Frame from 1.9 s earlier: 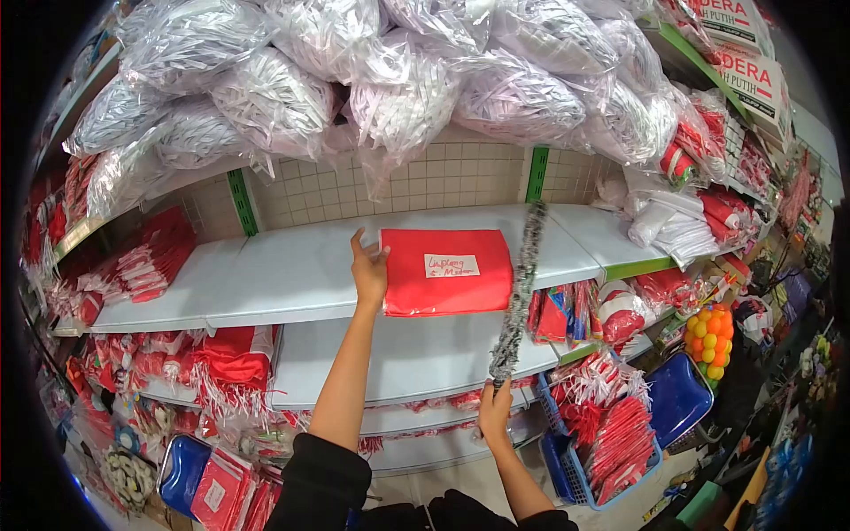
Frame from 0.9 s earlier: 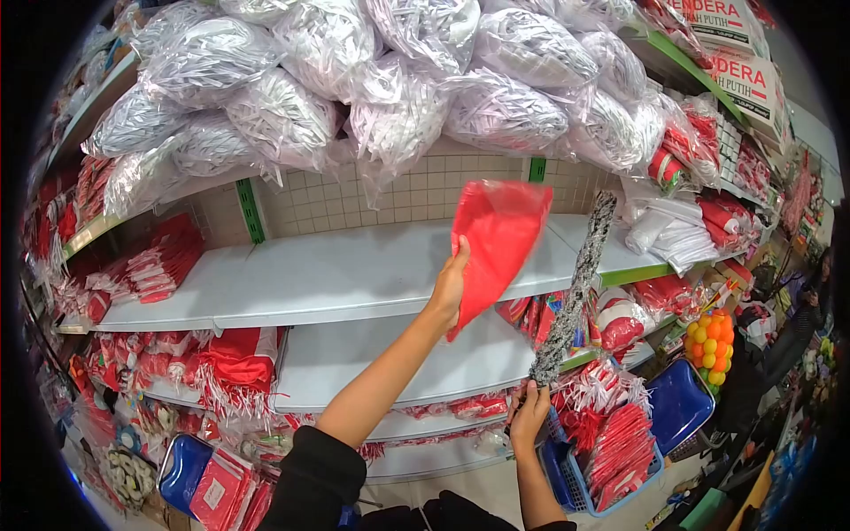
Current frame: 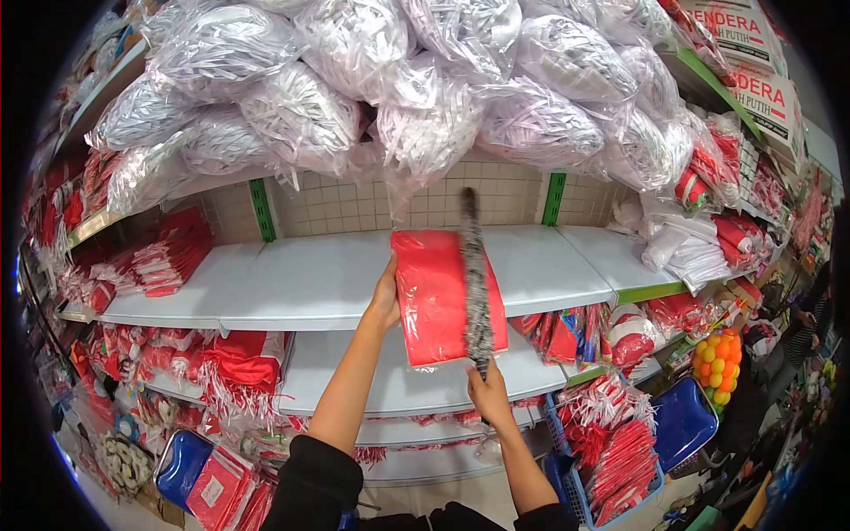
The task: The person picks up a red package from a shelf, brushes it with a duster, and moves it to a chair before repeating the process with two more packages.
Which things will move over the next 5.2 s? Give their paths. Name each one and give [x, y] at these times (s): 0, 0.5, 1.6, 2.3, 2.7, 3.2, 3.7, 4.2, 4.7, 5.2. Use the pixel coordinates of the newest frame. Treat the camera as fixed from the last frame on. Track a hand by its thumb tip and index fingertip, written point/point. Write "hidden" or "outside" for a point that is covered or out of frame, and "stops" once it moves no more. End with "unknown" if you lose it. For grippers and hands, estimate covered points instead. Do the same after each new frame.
gray fluffy duster: [477, 292] [441, 304] [440, 321] [447, 311] [481, 282] [490, 270] stops
red package with white label: [446, 296] [447, 298] [441, 295] [440, 291] [438, 295] [443, 297] [341, 292] [234, 312] [181, 313] [168, 248]
left hand: [392, 250]/[421, 252] [397, 258]/[417, 261] [382, 264]/[398, 260] [387, 259]/[407, 258] [391, 259]/[410, 258] [388, 261]/[407, 259] [282, 250]/[308, 249] [152, 299]/[158, 284] [137, 341]/[131, 318] [118, 259]/[123, 251]
right hand: [463, 371]/[468, 369] [460, 386]/[469, 370] [470, 408]/[483, 389] [463, 400]/[467, 397] [481, 358]/[486, 360] [500, 300]/[523, 289] [303, 310]/[332, 266] [223, 305]/[216, 300] [185, 295]/[182, 298] [159, 254]/[174, 229]

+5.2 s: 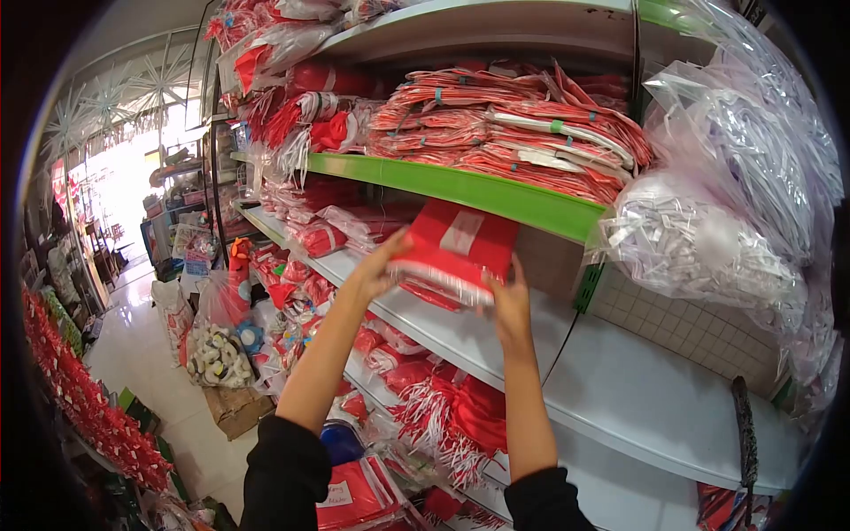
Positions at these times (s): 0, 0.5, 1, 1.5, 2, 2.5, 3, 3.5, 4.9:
gray fluffy duster: [748, 445] [748, 445] [748, 445] [748, 445] [748, 445] [748, 445] [748, 445] [748, 445] [692, 467]
red package with white label: [456, 250] [459, 237] [458, 235] [460, 227] stops
red package with white label: [343, 494] [343, 494] [343, 494] [343, 494] [329, 501] [353, 519] [424, 489] [625, 475] [720, 448]
left hand: [408, 239]/[412, 229] [434, 258]/[435, 241] [436, 278]/[439, 249] [325, 421]/[316, 406] [318, 523]/[299, 516] [326, 513]/[320, 509] [376, 487]/[377, 470] [585, 476]/[587, 450] [715, 432]/[715, 414]
right hand: [484, 274]/[511, 252] [449, 252]/[452, 235] [462, 253]/[469, 240] [360, 419]/[368, 392] [362, 511]/[362, 491] [387, 513]/[396, 507] [477, 484]/[476, 476] [711, 497]/[722, 481] outside

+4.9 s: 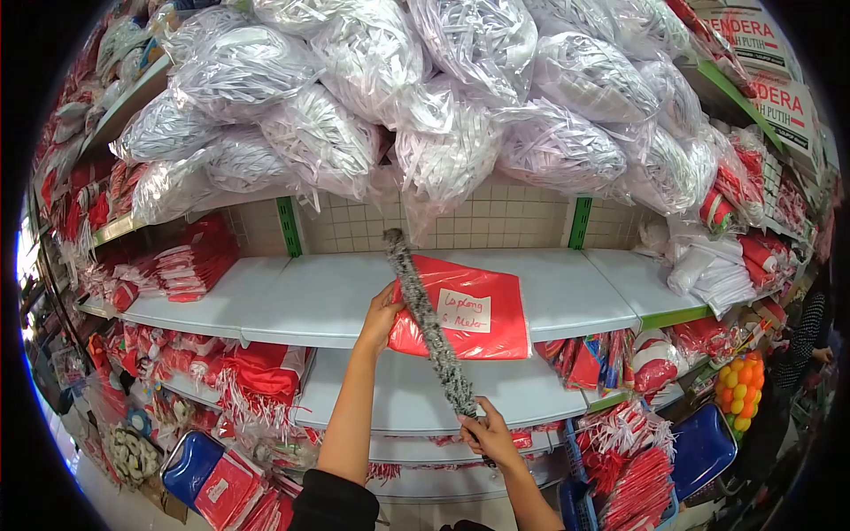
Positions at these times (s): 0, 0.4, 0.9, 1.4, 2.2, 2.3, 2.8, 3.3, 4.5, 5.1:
gray fluffy duster: [434, 339] [456, 340] [511, 327] [461, 333] [412, 345] [463, 331] [465, 345] [530, 352] [525, 341] [478, 328]
left hand: [408, 295]/[408, 280] [409, 294]/[410, 280] [410, 295]/[409, 280] [364, 275]/[409, 280] [348, 278]/[406, 285] [352, 276]/[408, 281] [414, 277]/[418, 286] [510, 344]/[512, 308] [421, 280]/[432, 278] [419, 280]/[432, 280]
right hand: [463, 417]/[465, 406] [474, 420]/[472, 418] [482, 387]/[480, 391] [462, 420]/[467, 424] [441, 425]/[442, 422] [451, 420]/[452, 416] [484, 433]/[487, 426] [525, 440]/[530, 439] [509, 421]/[509, 423] [495, 404]/[497, 401]

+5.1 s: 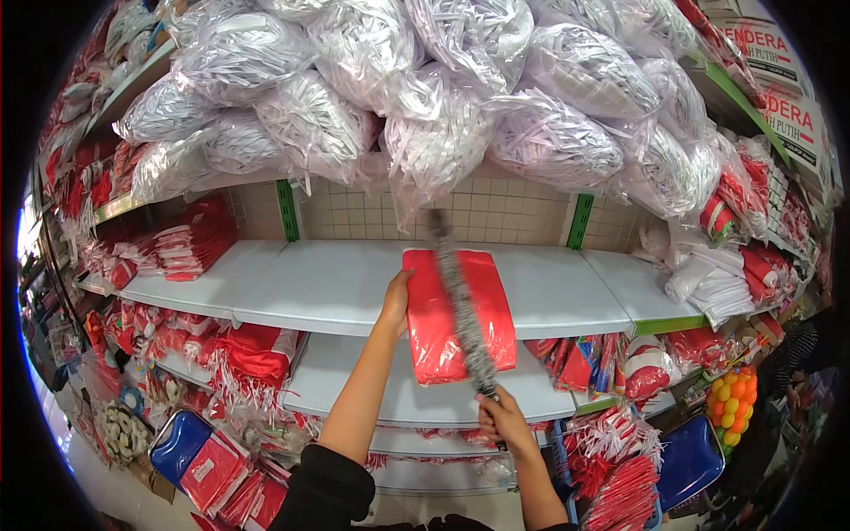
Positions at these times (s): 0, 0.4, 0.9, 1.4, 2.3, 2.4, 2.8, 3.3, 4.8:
gray fluffy duster: [466, 321] [492, 324] [501, 345] [437, 331] [479, 343] [434, 344] [526, 280] [509, 278] [509, 278]
red package with white label: [458, 315] [457, 315] [451, 316] [457, 316] [454, 316] [455, 314] [458, 318] [441, 312] [190, 301]
left hand: [410, 270]/[424, 271] [408, 269]/[424, 270] [402, 264]/[425, 268] [378, 264]/[419, 264] [383, 262]/[419, 264] [380, 263]/[414, 264] [428, 274]/[427, 269] [407, 288]/[401, 277] [142, 315]/[149, 313]
right hand: [479, 399]/[481, 397] [488, 404]/[491, 405] [488, 427]/[494, 435] [457, 396]/[461, 404] [468, 434]/[473, 432] [466, 429]/[473, 420] [532, 333]/[541, 322] [438, 328]/[446, 302] [176, 298]/[184, 280]

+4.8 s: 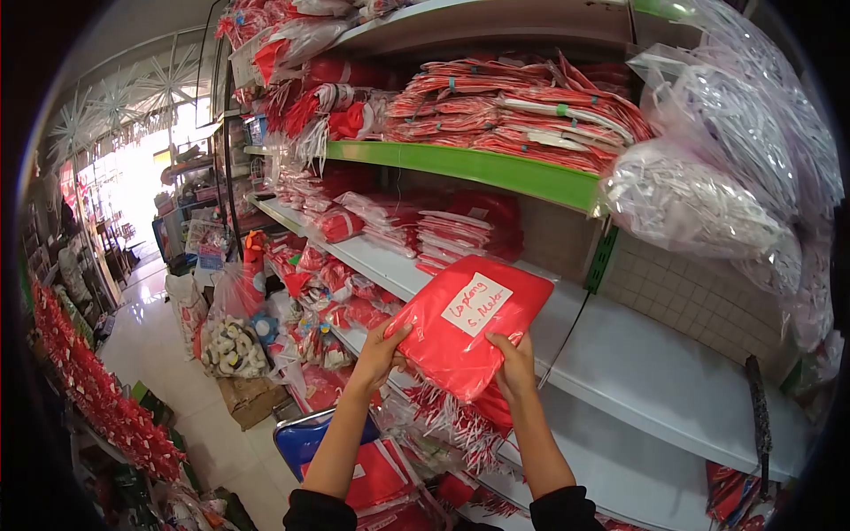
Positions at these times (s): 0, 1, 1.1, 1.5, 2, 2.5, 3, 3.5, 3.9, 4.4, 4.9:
gray fluffy duster: [760, 418] [760, 418] [760, 418] [760, 418] [760, 418] [760, 418] [760, 418] [760, 418] [760, 418] [764, 415] [744, 431]
red package with white label: [470, 323] [467, 218] [466, 219] [471, 212] stops
red package with white label: [361, 475] [361, 475] [361, 475] [361, 475] [355, 479] [358, 490] [381, 503] [444, 470] [638, 447] [725, 420] [722, 417]
left hand: [408, 326]/[415, 324] [427, 206]/[428, 214] [430, 210]/[431, 216] [433, 247]/[426, 240] [333, 466]/[326, 461] [336, 497]/[302, 491] [346, 500]/[326, 501] [393, 471]/[381, 438] [615, 430]/[614, 403] [722, 400]/[722, 387] [722, 401]/[723, 383]
right hand: [491, 333]/[503, 309] [473, 223]/[470, 215] [474, 224]/[472, 217] [465, 246]/[470, 222] [385, 458]/[384, 439] [388, 495]/[396, 472] [412, 497]/[412, 481] [504, 490]/[513, 449] [698, 481]/[716, 445] [775, 453]/[788, 440] [736, 487]/[743, 480]

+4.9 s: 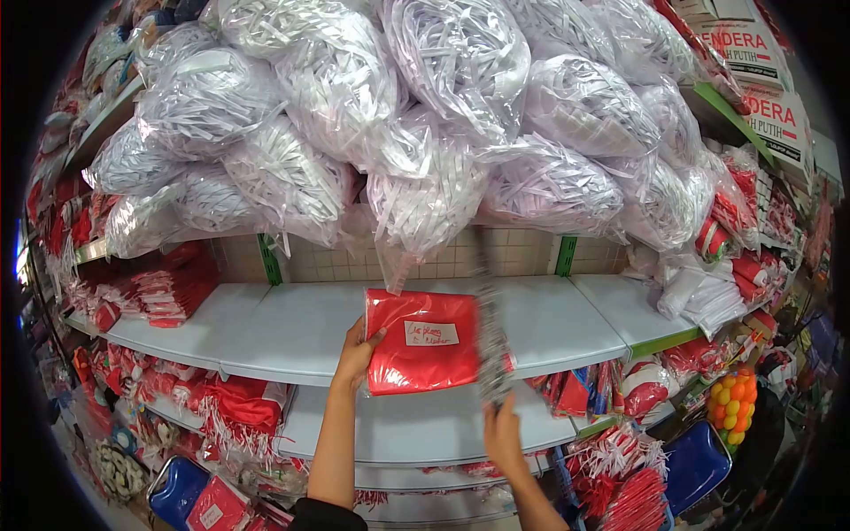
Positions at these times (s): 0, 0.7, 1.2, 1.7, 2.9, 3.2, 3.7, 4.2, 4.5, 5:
gray fluffy duster: [490, 339] [474, 365] [380, 383] [456, 391] [445, 352] [491, 358] [537, 376] [543, 384] [529, 361] [448, 381]
red package with white label: [432, 340] [421, 344] [409, 350] [400, 354] [397, 359] [402, 359] [414, 356] [436, 358] [448, 356] [428, 366]
left hand: [385, 329]/[384, 312] [373, 328]/[374, 313] [333, 311]/[376, 315] [348, 313]/[372, 314] [343, 311]/[372, 311] [357, 313]/[372, 315] [446, 394]/[445, 344] [460, 352]/[464, 350] [419, 336]/[449, 336] [404, 321]/[423, 330]
right hand: [483, 406]/[501, 392] [458, 446]/[464, 437] [408, 472]/[409, 460] [414, 472]/[417, 468] [460, 418]/[482, 406] [501, 423]/[527, 412] [505, 460]/[522, 454] [499, 467]/[511, 459] [476, 466]/[480, 465] [457, 475]/[467, 470]

